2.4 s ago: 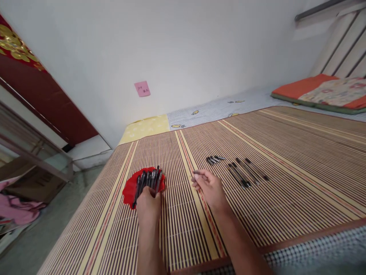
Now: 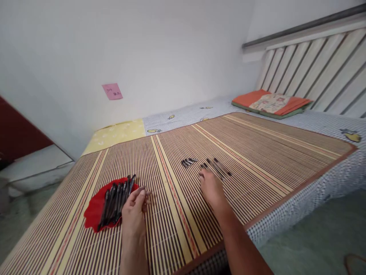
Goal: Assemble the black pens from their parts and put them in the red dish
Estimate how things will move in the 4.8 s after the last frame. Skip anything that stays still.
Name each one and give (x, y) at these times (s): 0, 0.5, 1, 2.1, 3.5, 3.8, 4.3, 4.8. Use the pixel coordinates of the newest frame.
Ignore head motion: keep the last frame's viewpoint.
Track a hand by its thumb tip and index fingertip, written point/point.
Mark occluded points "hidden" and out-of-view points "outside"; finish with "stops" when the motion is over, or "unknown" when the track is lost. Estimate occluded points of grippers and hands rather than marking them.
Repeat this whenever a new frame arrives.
clear pen barrel with black grip: (204, 169) (203, 175) (158, 190) (132, 196) (136, 198) (132, 200) (135, 198) (139, 195)
thin black pen refill: hidden hidden (198, 181) (170, 189) (162, 191) hidden hidden hidden
left hand: (146, 190)/(143, 188) (149, 191)/(148, 189) (162, 192)/(160, 193) (138, 194)/(138, 194) (149, 190)/(146, 194) (152, 192)/(148, 193) (151, 191)/(148, 192) (148, 192)/(145, 192)
right hand: (202, 177)/(198, 175) (209, 181)/(206, 181) (167, 198)/(163, 197) (182, 192)/(182, 193) (169, 192)/(166, 192) (170, 187)/(172, 197) (170, 188)/(170, 192) (164, 188)/(164, 194)

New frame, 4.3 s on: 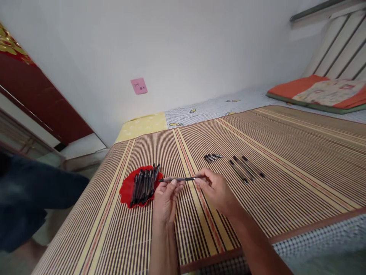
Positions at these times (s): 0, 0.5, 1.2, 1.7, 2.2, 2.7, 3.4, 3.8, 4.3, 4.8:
clear pen barrel with black grip: (177, 180) (174, 179) (167, 178) (165, 178) (169, 179) (173, 178) (176, 178) (195, 177) (152, 175) (157, 172)
black pen cap: (206, 159) (206, 159) (206, 157) (206, 169) (195, 173) (192, 175) (193, 175) (200, 167) (153, 164) (158, 167)
left hand: (177, 179)/(173, 180) (173, 179)/(170, 179) (165, 178)/(163, 179) (163, 179)/(161, 180) (168, 178)/(165, 180) (170, 177)/(168, 179) (168, 178)/(166, 179) (192, 189)/(191, 189) (153, 184)/(151, 183) (158, 178)/(155, 174)
right hand: (196, 179)/(196, 182) (190, 178)/(189, 183) (207, 158)/(206, 158) (209, 172)/(205, 168) (194, 173)/(195, 169) (189, 177)/(190, 172) (189, 176)/(190, 174) (198, 169)/(199, 170) (194, 173)/(194, 175) (197, 180)/(193, 180)

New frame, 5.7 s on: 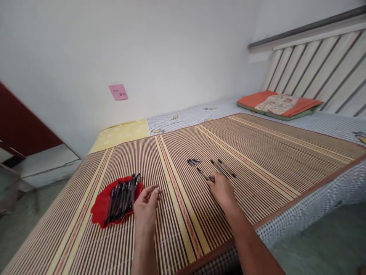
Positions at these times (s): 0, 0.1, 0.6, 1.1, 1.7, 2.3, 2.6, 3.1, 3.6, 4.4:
clear pen barrel with black grip: (204, 175) (190, 178) (159, 191) (156, 189) (148, 186) (151, 188) (152, 188) (162, 191) (166, 194) (168, 193)
thin black pen refill: hidden (206, 178) (206, 178) (202, 180) (182, 177) (175, 182) (175, 183) (172, 190) hidden hidden
left hand: (159, 188)/(157, 186) (164, 188)/(163, 187) (155, 190)/(154, 192) (151, 192)/(151, 191) (149, 189)/(149, 184) (153, 191)/(155, 184) (151, 192)/(155, 183) (163, 193)/(170, 188) stops
right hand: (210, 182)/(209, 181) (197, 182)/(196, 182) (184, 183)/(181, 182) (211, 185)/(211, 188) (193, 181)/(194, 181) (192, 183)/(191, 181) (193, 183)/(192, 181) (186, 186)/(183, 187) (179, 189)/(180, 196) (179, 184)/(180, 196)

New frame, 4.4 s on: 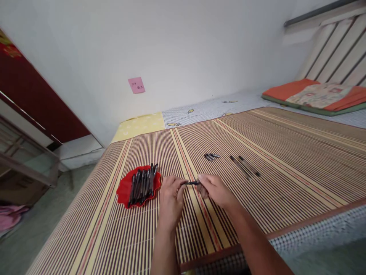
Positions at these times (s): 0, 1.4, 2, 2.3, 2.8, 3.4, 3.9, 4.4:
clear pen barrel with black grip: (186, 183) (170, 179) (168, 180) (171, 180) (170, 180) (170, 179) (175, 180) (189, 175)
black pen cap: (207, 157) (207, 157) (205, 156) (199, 173) (199, 172) (197, 173) (191, 177) (202, 169)
left hand: (183, 184)/(190, 181) (173, 177)/(172, 178) (170, 177)/(168, 179) (173, 177)/(171, 179) (172, 178)/(171, 180) (170, 176)/(169, 178) (176, 177)/(174, 178) (167, 175)/(169, 178)
right hand: (197, 176)/(198, 188) (201, 163)/(200, 163) (208, 159)/(208, 158) (203, 175)/(201, 173) (197, 174)/(200, 171) (197, 173)/(197, 170) (191, 178)/(190, 175) (200, 167)/(201, 169)

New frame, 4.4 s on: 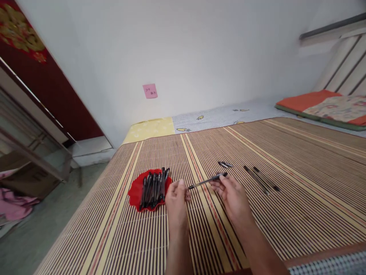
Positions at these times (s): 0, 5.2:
right hand: (217, 175)/(217, 176) (321, 266)/(296, 245)

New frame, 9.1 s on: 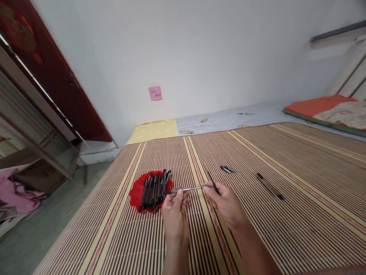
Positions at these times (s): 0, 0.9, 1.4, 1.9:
thin black pen refill: (214, 184) (204, 187) (206, 184) (207, 188)
right hand: (203, 186)/(202, 187) (200, 184)/(203, 196) (200, 187)/(207, 197) (199, 190)/(198, 190)

